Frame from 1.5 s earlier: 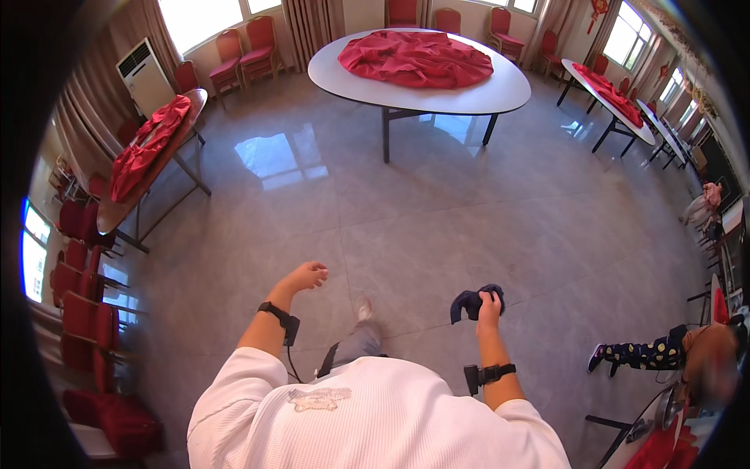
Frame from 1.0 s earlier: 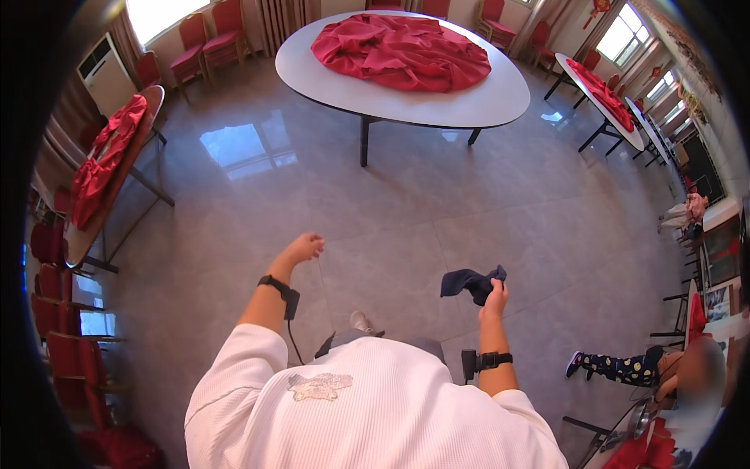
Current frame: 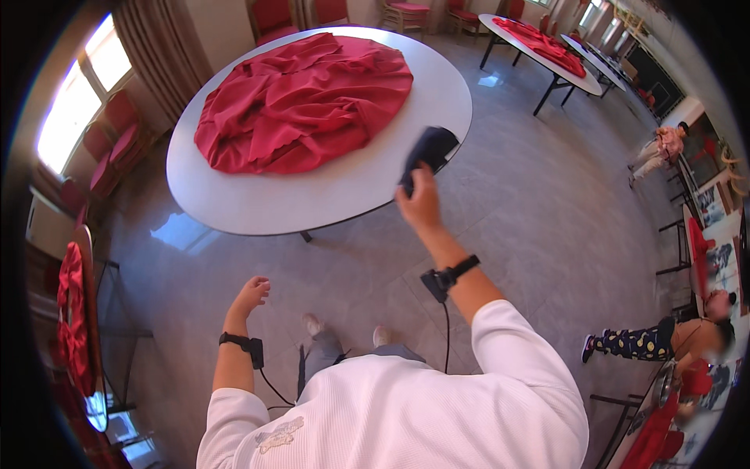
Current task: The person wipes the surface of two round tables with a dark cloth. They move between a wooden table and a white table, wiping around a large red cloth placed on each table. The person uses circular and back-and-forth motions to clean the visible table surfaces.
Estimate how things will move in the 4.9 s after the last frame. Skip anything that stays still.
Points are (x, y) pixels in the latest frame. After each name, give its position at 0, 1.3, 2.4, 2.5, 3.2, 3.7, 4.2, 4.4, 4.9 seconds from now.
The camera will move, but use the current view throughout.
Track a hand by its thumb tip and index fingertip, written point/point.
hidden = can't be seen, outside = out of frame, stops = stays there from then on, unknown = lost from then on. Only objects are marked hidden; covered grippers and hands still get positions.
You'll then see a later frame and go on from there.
dark navy wiping cloth: (428, 155) (311, 202) (330, 201) (341, 197) (387, 182) (315, 199) (235, 203) (228, 199) (191, 186)
left hand: (268, 283)/(268, 281) (277, 231)/(254, 221) (282, 224)/(259, 219) (282, 223)/(259, 219) unknown
right hand: (399, 187)/(410, 174) (313, 227)/(310, 207) (339, 220)/(335, 204) (349, 216)/(346, 199) (389, 200)/(398, 184) (314, 223)/(320, 199) (236, 229)/(240, 201) (231, 227)/(230, 200) (193, 203)/(192, 197)

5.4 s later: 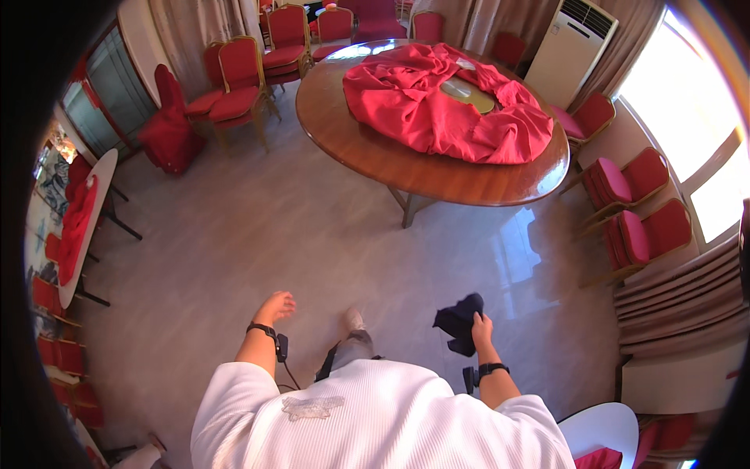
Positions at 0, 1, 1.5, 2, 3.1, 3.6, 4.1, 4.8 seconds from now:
dark navy wiping cloth: (459, 322) (454, 195) (431, 193) (458, 199) (461, 191) (458, 191) (449, 190) (445, 189)
left hand: (289, 293)/(291, 296) (325, 172)/(325, 179) (357, 163)/(351, 179) stops
right hand: (478, 313)/(479, 316) (454, 200)/(468, 195) (420, 196)/(436, 183) (446, 193)/(464, 188) (443, 176)/(462, 166) (440, 178)/(458, 166) (430, 178)/(447, 165) (424, 178)/(437, 162)

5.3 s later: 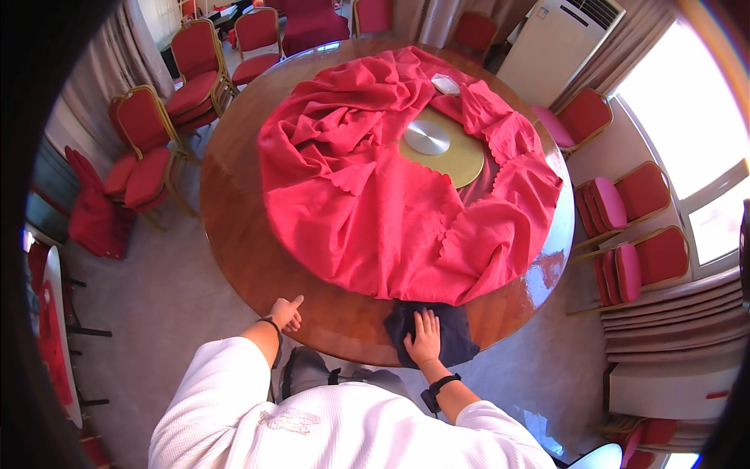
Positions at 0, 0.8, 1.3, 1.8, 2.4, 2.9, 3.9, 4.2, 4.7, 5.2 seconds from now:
dark navy wiping cloth: (430, 334) (403, 329) (441, 330) (387, 318) (421, 338) (375, 316) (382, 318) (386, 322) (379, 336) (336, 301)
right hand: (407, 334)/(416, 312) (377, 334)/(382, 310) (413, 316)/(431, 301) (355, 302)/(372, 294) (389, 346)/(403, 330) (345, 313)/(353, 290) (351, 306)/(359, 283) (357, 311)/(368, 291) (350, 354)/(348, 334) (312, 296)/(318, 275)

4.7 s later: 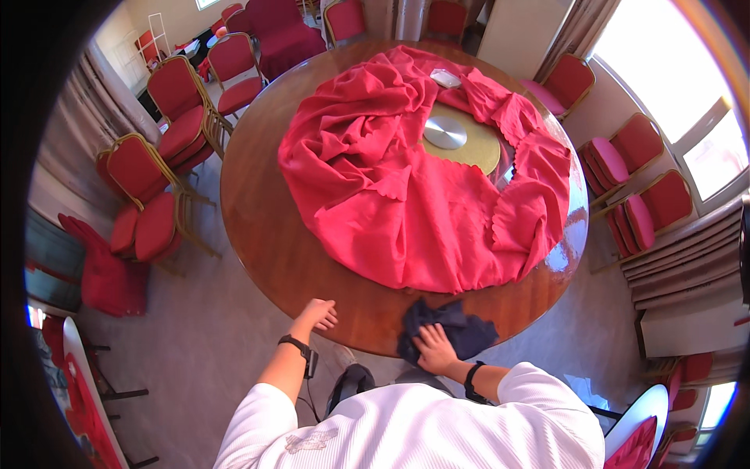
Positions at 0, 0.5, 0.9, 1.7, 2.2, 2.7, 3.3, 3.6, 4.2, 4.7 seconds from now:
dark navy wiping cloth: (445, 332) (398, 307) (386, 316) (407, 311) (408, 316) (371, 308) (336, 280) (373, 318) (320, 274) (354, 284)
left hand: (333, 300)/(335, 315) (302, 283)/(305, 304) (308, 281)/(309, 302) (305, 284)/(304, 306) (300, 284)/(299, 306) (286, 252)/(281, 272) (293, 253)/(288, 276) stops
right hand: (420, 355)/(414, 337) (371, 308)/(373, 287) (358, 322)/(363, 301) (379, 301)/(389, 283) (378, 304)/(389, 284) (342, 295)/(356, 275) (313, 275)/(324, 256) (351, 309)/(367, 295) (293, 282)/(300, 265) (332, 269)/(348, 256)

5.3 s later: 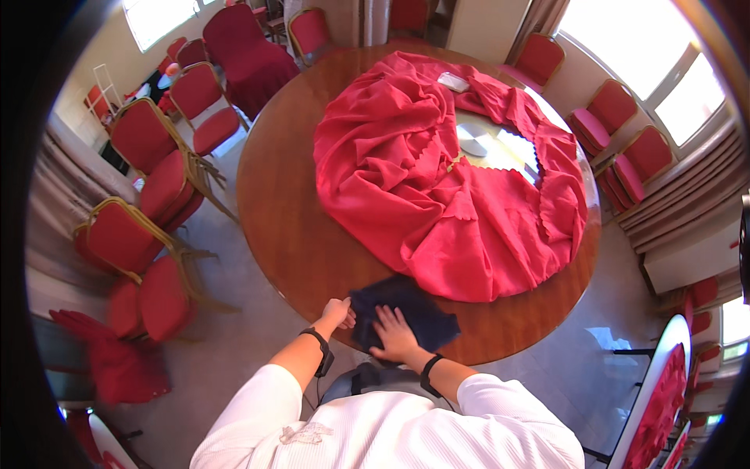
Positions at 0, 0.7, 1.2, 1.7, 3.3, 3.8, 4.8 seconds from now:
dark navy wiping cloth: (402, 318) (470, 329) (388, 311) (372, 268) (323, 205) (277, 188) (313, 139)
left hand: (349, 296)/(353, 317) (348, 312)/(315, 293) (328, 325)/(325, 300) (224, 339)/(227, 343) (193, 241)/(195, 248) (188, 247)/(191, 255) (199, 186)/(201, 192)
right hand: (374, 347)/(377, 319) (439, 322)/(459, 303) (352, 320)/(370, 300) (349, 264)/(369, 250) (307, 201)/(324, 189) (258, 190)/(275, 176) (297, 134)/(317, 128)

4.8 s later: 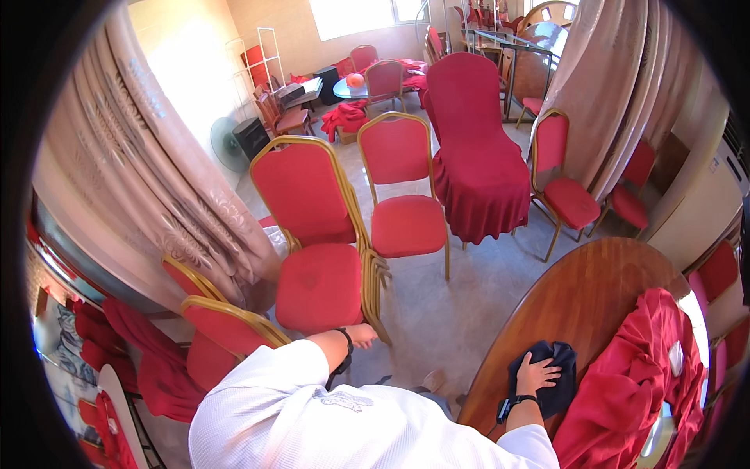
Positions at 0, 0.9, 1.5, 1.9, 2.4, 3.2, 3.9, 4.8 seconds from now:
dark navy wiping cloth: (544, 376) (569, 357) (533, 333) (543, 331) (566, 303) (569, 360) (560, 313) (595, 309)
left hand: (375, 337)/(373, 340) (404, 294)/(400, 300) (407, 253)/(406, 260) (423, 241)/(422, 247) (451, 215)/(449, 223) (541, 239)/(536, 242) (559, 222)/(555, 226) (611, 240)/(611, 242)
right hand: (529, 355)/(553, 359) (558, 338)/(578, 345) (510, 318)/(543, 319) (524, 313)/(557, 317) (547, 279)/(571, 291) (574, 338)/(583, 362) (562, 286)/(570, 315) (601, 283)/(605, 310)

